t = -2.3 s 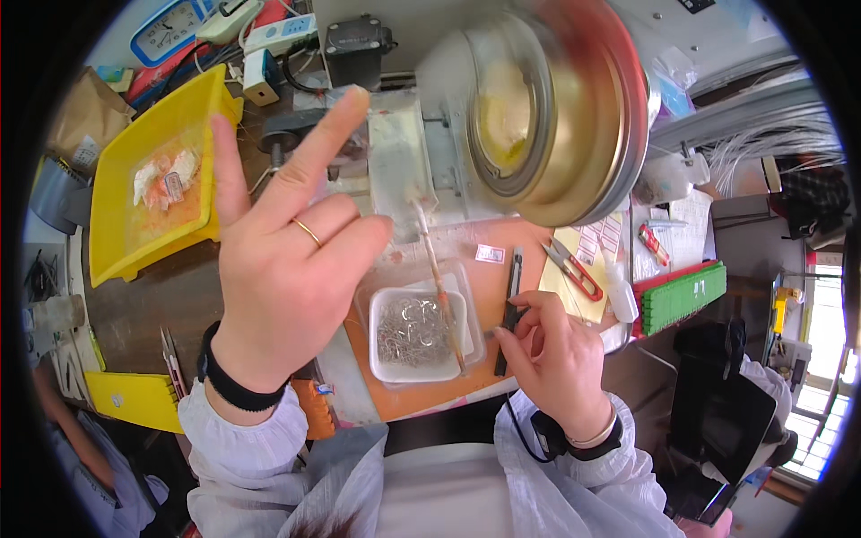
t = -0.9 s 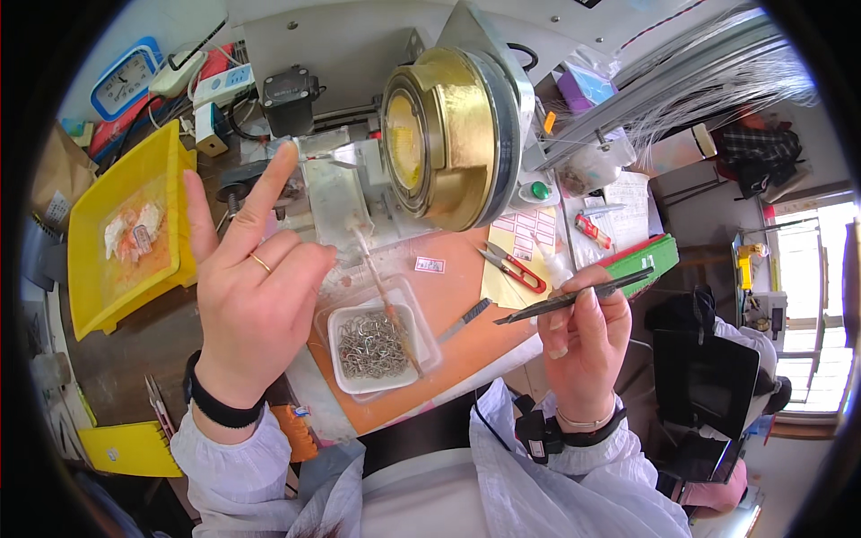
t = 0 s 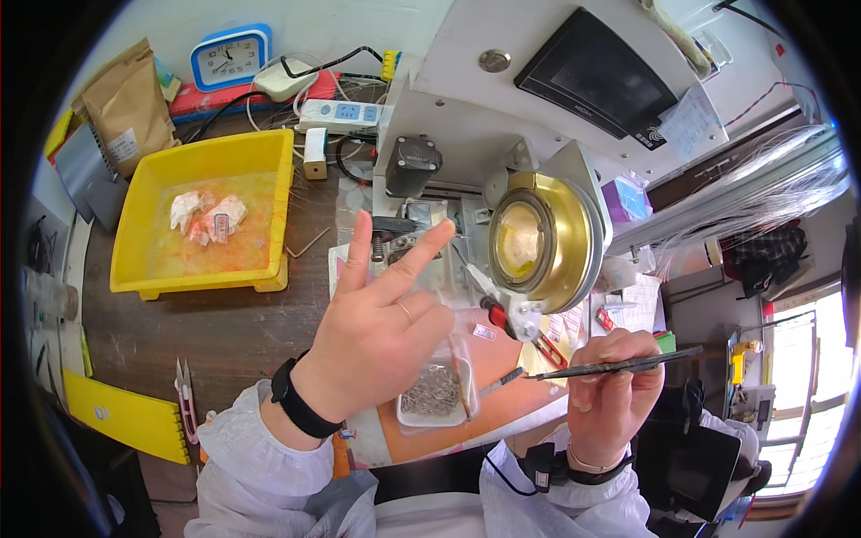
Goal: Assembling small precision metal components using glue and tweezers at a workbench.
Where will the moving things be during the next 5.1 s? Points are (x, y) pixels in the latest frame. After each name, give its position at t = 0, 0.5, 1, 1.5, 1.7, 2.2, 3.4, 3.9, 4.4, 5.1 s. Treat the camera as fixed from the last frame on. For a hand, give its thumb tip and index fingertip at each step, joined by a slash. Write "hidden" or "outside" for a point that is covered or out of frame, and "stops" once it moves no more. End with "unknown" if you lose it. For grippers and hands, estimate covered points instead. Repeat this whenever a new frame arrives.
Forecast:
black utility knife: (616, 364) (622, 364) (578, 310) (550, 269) (558, 268) (587, 276) (493, 352) stops
red-handled thread snips: (546, 350) (546, 350) (546, 350) (546, 350) (546, 350) (546, 350) (545, 346) (539, 342) (587, 324) (470, 307)
left hand: (427, 317)/(419, 332) (436, 352)/(457, 339) (459, 362)/(472, 345) (453, 369)/(475, 342) (456, 367)/(478, 343) (465, 391)/(484, 381) (158, 220)/(146, 228) (195, 188)/(187, 192) (399, 228)/(408, 202) (430, 230)/(418, 235)
right hand: (616, 375)/(605, 349) (629, 383)/(619, 344) (522, 304)/(543, 278) (501, 271)/(517, 245) (506, 266)/(525, 241) (560, 271)/(587, 257) (564, 383)/(570, 362) (548, 356)/(553, 342) (592, 338)/(587, 333) (479, 280)/(442, 313)

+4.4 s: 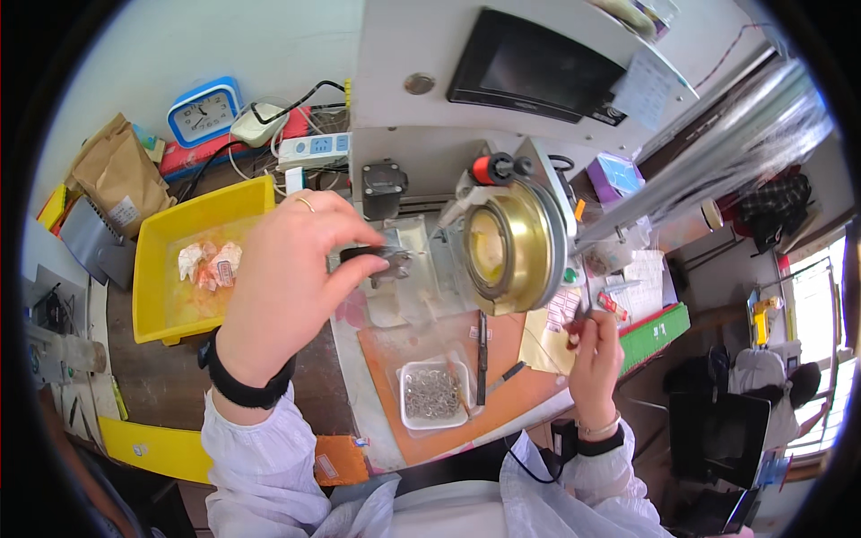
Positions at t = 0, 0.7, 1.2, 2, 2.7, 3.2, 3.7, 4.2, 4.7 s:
red-handled thread snips: (583, 309) (445, 315) (440, 308) (516, 334) (557, 348) stops
left hand: (366, 255)/(370, 230) (392, 253)/(381, 259) (397, 268)/(386, 270) (388, 288)/(384, 288) (151, 267)/(148, 270) (353, 306)/(370, 315) (347, 285)/(354, 283) (502, 141)/(503, 150) (478, 148)/(479, 138)
right hand: (588, 323)/(583, 319) (454, 288)/(419, 325) (448, 282)/(424, 314) (513, 373)/(484, 369) (503, 389)/(495, 356) (414, 258)/(402, 257) (408, 259)/(413, 260) (407, 254)/(405, 258) (415, 314)/(422, 323)

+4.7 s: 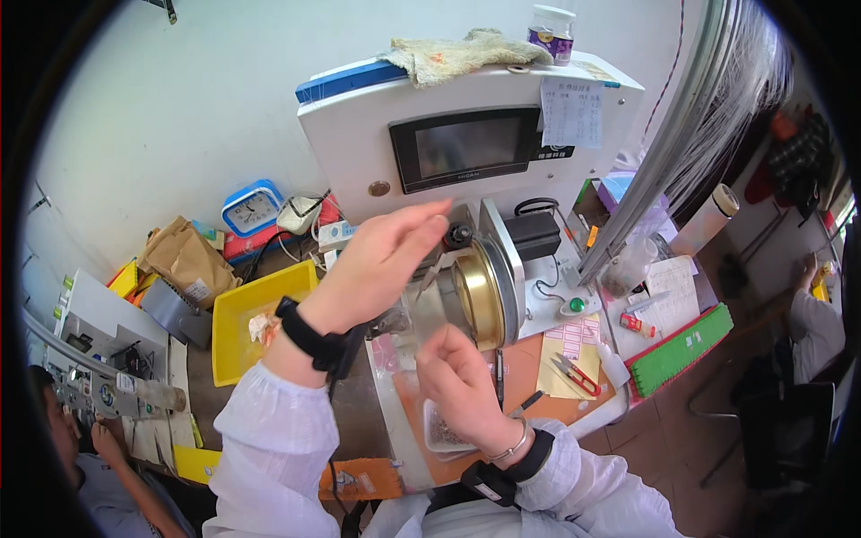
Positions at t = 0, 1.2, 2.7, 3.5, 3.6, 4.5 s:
white glue bottle: (613, 364) (613, 364) (537, 414) (522, 405) stops
left hand: (434, 223)/(447, 209) (421, 379)/(427, 374) (426, 410)/(424, 401) (437, 413)/(429, 401) (437, 413)/(429, 401) unknown
right hand: (417, 354)/(424, 361) (549, 408)/(553, 397) (563, 442)/(563, 399) (547, 430)/(554, 394) stops

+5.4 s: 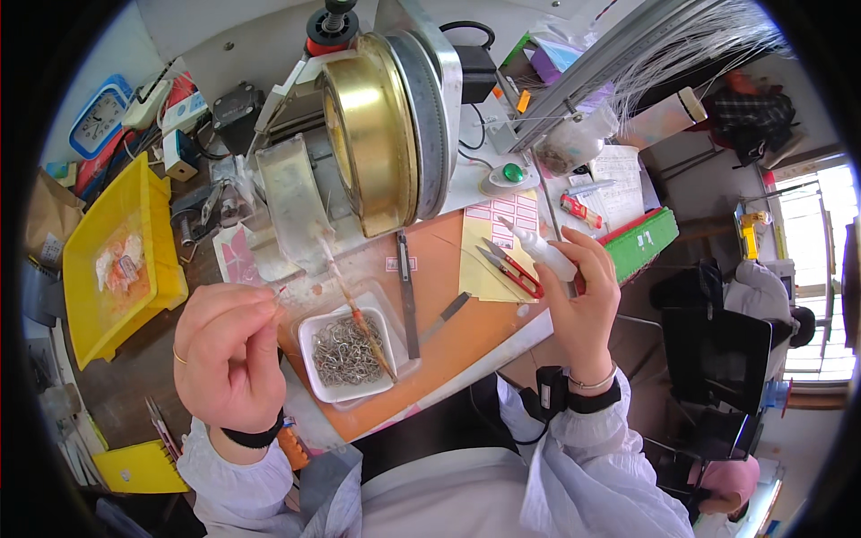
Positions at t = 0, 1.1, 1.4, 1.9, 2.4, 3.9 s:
black utility knife: (408, 296) (476, 297) (474, 335) (402, 352) (389, 354) (395, 360)
small metal component wound with red thread: (280, 296) hidden hidden (323, 323) (326, 322) hidden
left hand: (271, 309)/(262, 307) (289, 318)/(277, 314) (304, 341)/(294, 342) (318, 345)/(297, 334) (321, 343)/(300, 332) (319, 333)/(302, 331)
right hand: (545, 269)/(563, 243) (502, 287)/(464, 288) (568, 363)/(517, 373) (449, 416)/(423, 404) (425, 408)/(407, 395) (429, 392)/(412, 384)

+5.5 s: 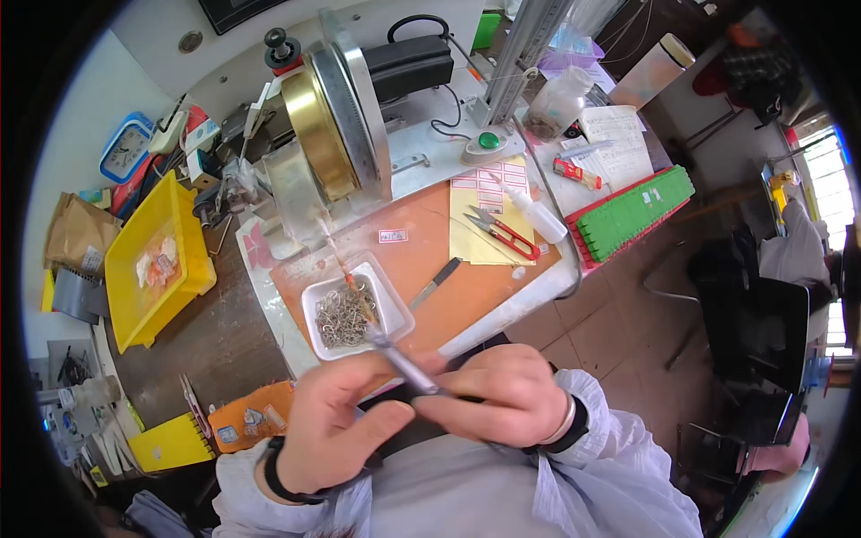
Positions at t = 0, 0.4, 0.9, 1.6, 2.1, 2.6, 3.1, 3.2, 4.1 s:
black utility knife: (410, 373) (370, 405) (388, 391) (407, 405) (415, 404) (426, 400) (436, 397) (435, 394) hidden
small blade with black taped grip: (436, 281) (428, 287) (450, 261) (419, 399) (409, 408) (410, 402) (408, 399) (407, 396) (405, 404)
left hand: (399, 392)/(423, 369) (349, 380)/(383, 370) (379, 401)/(391, 375) (396, 407)/(408, 391) (396, 411)/(411, 393) (423, 418)/(414, 403) (428, 404)/(405, 403) (427, 401)/(405, 402) (439, 412)/(422, 408)
right hand: (446, 406)/(426, 399) (449, 291)/(444, 269) (476, 280)/(475, 266) (436, 400)/(434, 410) (442, 399)/(444, 416) (441, 395)/(448, 419) (439, 405)/(444, 399) (436, 404)/(445, 395) (439, 410)/(446, 409)

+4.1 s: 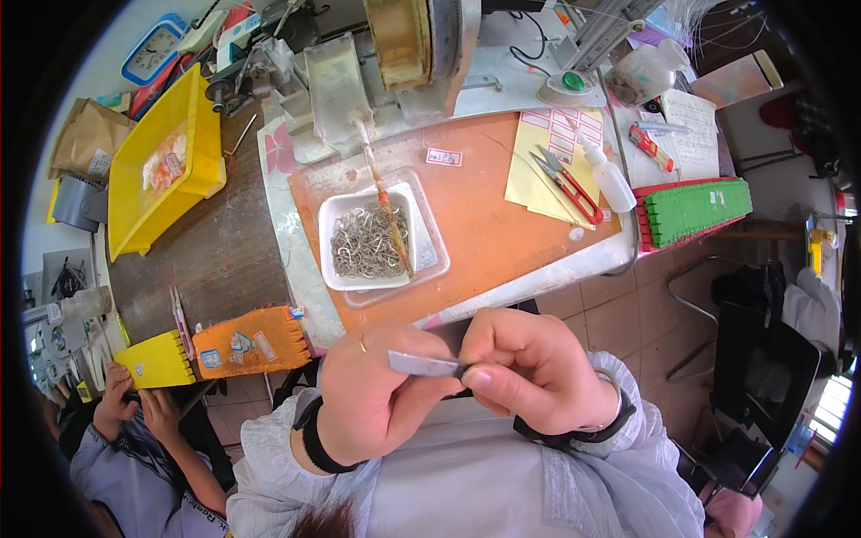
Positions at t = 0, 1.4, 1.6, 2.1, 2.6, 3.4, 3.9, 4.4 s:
black utility knife: hidden (400, 345) (441, 313) (499, 198) stops
small blade with black taped grip: (430, 366) (458, 183) stops
left hand: (465, 379)/(445, 371) (363, 306)/(384, 290) (414, 296)/(421, 283) (320, 139)/(310, 126) (379, 123)/(372, 121) (276, 83)/(272, 46) (249, 15)/outside (369, 35)/outside
right hand: (467, 378)/(474, 377) (491, 267)/(492, 204) (443, 342)/(424, 273) (519, 219)/(522, 171) (498, 214)/(499, 163) (562, 121)/(564, 70) (521, 9)/outside (458, 29)/(448, 14)

